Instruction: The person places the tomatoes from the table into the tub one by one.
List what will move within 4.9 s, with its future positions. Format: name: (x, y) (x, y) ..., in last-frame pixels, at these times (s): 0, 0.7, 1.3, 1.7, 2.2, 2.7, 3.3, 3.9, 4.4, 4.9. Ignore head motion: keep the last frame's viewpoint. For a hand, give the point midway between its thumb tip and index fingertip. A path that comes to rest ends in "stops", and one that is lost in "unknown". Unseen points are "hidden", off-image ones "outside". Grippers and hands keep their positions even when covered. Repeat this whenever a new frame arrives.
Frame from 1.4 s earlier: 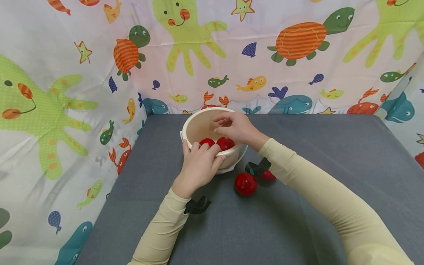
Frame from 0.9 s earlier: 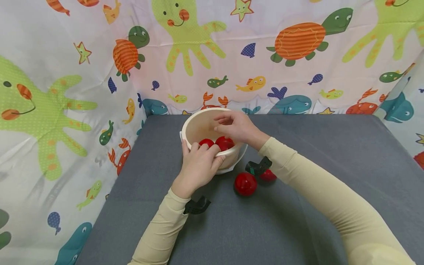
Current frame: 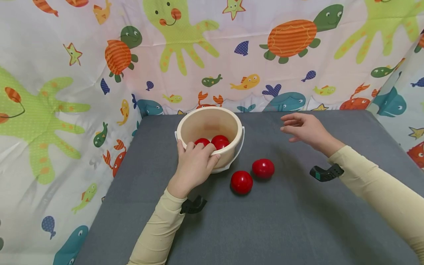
red tomato: (263, 169) (263, 169) (258, 168) (256, 167) (256, 167) (263, 149) (263, 114) (223, 102) (201, 119) (202, 131)
right hand: (280, 124) (271, 155) (260, 158) (258, 159) (259, 158) (265, 140) (264, 103) (226, 92) (203, 110) (203, 123)

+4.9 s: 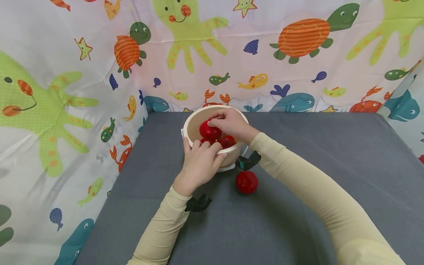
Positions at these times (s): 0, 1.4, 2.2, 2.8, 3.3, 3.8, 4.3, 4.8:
red tomato: (246, 182) (246, 182) (246, 182) (246, 182) (246, 182) (247, 182) (246, 182) (253, 174)
right hand: (210, 122) (223, 115) (279, 125) (272, 150) (261, 161) (249, 171) (247, 172) (255, 164)

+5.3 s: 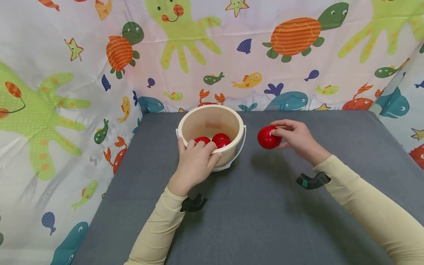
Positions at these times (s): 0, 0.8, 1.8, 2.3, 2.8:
red tomato: (269, 138) (255, 101) (217, 123) (208, 129) (208, 129)
right hand: (271, 127) (257, 90) (217, 115) (219, 116) (225, 116)

